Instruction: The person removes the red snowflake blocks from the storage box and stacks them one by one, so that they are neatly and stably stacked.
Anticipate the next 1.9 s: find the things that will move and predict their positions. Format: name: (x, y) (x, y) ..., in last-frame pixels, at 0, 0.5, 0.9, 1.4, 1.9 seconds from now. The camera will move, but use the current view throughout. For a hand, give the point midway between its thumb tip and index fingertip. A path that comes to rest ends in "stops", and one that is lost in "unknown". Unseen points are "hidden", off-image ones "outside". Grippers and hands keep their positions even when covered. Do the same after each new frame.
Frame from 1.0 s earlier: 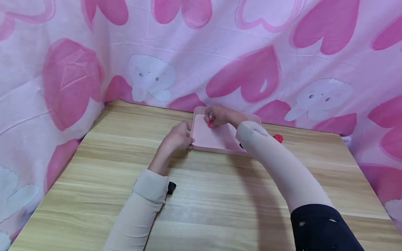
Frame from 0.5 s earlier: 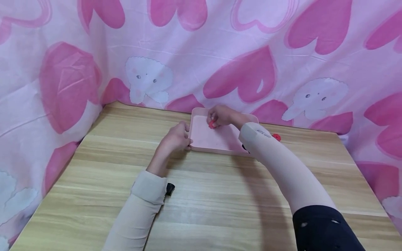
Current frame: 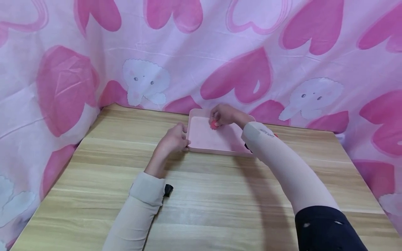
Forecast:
red snowflake block: (214, 125) (223, 122) (234, 120) (249, 120) (265, 123)
right hand: (214, 125) (224, 121) (234, 119) (250, 119) (267, 122)

